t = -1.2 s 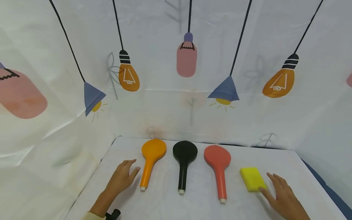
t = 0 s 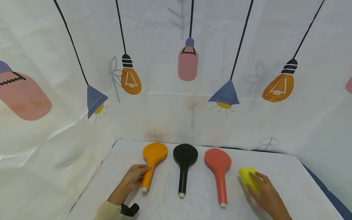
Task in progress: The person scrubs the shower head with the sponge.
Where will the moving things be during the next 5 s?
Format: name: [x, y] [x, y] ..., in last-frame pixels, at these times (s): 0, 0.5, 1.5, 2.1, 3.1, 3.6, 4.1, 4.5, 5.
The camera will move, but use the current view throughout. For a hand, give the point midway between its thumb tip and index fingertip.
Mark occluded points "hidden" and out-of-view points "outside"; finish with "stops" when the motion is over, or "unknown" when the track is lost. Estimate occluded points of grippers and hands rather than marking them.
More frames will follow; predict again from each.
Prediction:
orange shower head: [153, 160] [165, 155] [191, 159] [192, 152] [199, 168] [199, 156] [206, 175] [204, 175] [204, 159]
yellow sponge: [249, 178] [233, 170] [203, 156] [195, 163] [214, 155] [192, 168] [226, 151] [216, 154] [189, 170]
left hand: [149, 169] [162, 168] [191, 170] [188, 168] [194, 175] [192, 173] [198, 183] stops
right hand: [252, 183] [235, 173] [202, 164] [195, 173] [214, 162] [194, 177] [226, 157] [215, 160] [192, 181]

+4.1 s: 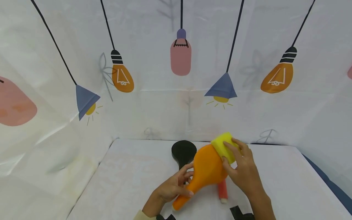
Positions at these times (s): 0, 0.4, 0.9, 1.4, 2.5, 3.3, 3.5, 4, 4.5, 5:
orange shower head: [204, 173] [202, 173] [202, 156] [202, 175] [183, 150] [195, 169] [197, 168] [182, 152] [190, 158] [199, 165]
yellow sponge: [224, 147] [213, 151] [186, 168] [212, 150] [182, 171] [215, 150] [221, 149] [194, 161] [207, 155] [228, 151]
left hand: [196, 181] [197, 180] [196, 179] [197, 180] [183, 161] [195, 176] [194, 175] [187, 166] [190, 168] [194, 174]
right hand: [225, 154] [213, 157] [190, 179] [214, 157] [184, 182] [218, 160] [223, 156] [196, 170] [209, 162] [235, 154]

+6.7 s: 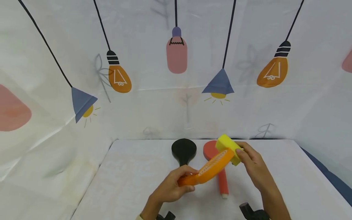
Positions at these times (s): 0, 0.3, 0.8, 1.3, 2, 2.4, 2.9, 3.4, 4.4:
orange shower head: [203, 175] [203, 175] [192, 175] [197, 164] [188, 160] [179, 153] [188, 157] [202, 172] [202, 172]
yellow sponge: [228, 147] [232, 147] [199, 160] [218, 146] [203, 153] [189, 176] [205, 158] [218, 146] [207, 149]
left hand: [197, 183] [198, 181] [196, 178] [192, 170] [191, 169] [181, 162] [189, 164] [201, 174] [203, 175]
right hand: [236, 148] [238, 149] [205, 169] [221, 156] [206, 164] [194, 185] [210, 166] [219, 155] [209, 158]

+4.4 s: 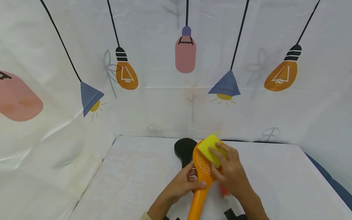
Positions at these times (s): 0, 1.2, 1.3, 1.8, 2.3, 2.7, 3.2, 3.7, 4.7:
orange shower head: [205, 172] [209, 155] [210, 152] [205, 171] [186, 151] [187, 155] [194, 160] [184, 153] [182, 151]
yellow sponge: [212, 150] [192, 167] [195, 164] [228, 145] [195, 161] [186, 186] [188, 180] [190, 204] [197, 186]
left hand: [206, 175] [206, 180] [206, 179] [204, 175] [186, 158] [177, 153] [184, 159] [178, 153] [176, 151]
right hand: [213, 158] [197, 176] [201, 173] [228, 153] [198, 173] [190, 199] [192, 191] [195, 214] [205, 197]

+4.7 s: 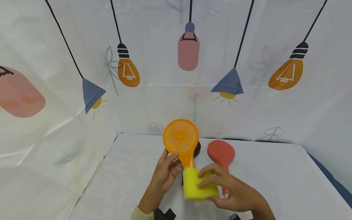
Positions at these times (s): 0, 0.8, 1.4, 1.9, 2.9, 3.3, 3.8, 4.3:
orange shower head: [184, 149] [185, 153] [180, 150] [176, 152] [191, 162] [181, 149] [175, 150] [183, 151]
yellow sponge: [199, 185] [197, 156] [192, 164] [198, 188] [202, 154] [195, 165] [197, 185] [195, 169]
left hand: [177, 149] [188, 160] [180, 154] [173, 148] [193, 163] [179, 153] [172, 149] [182, 156]
right hand: [206, 196] [204, 170] [197, 179] [205, 200] [205, 163] [200, 176] [202, 196] [200, 180]

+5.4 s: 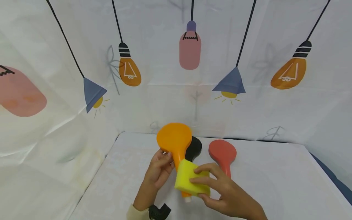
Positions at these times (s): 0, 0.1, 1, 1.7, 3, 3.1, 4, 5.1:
orange shower head: [177, 149] [174, 147] [156, 150] stops
black shower head: [193, 153] [193, 153] [193, 153] [193, 153] [193, 153] [193, 153] [189, 159] [201, 141]
yellow sponge: [191, 178] [191, 184] [239, 151] [252, 150] [250, 151] [251, 151] [240, 153] [204, 157]
left hand: [173, 150] [169, 148] [150, 152] [148, 152] [179, 160] [181, 159] [188, 163] [195, 163]
right hand: [196, 192] [196, 198] [243, 159] [255, 156] [254, 157] [254, 157] [244, 158] [205, 169]

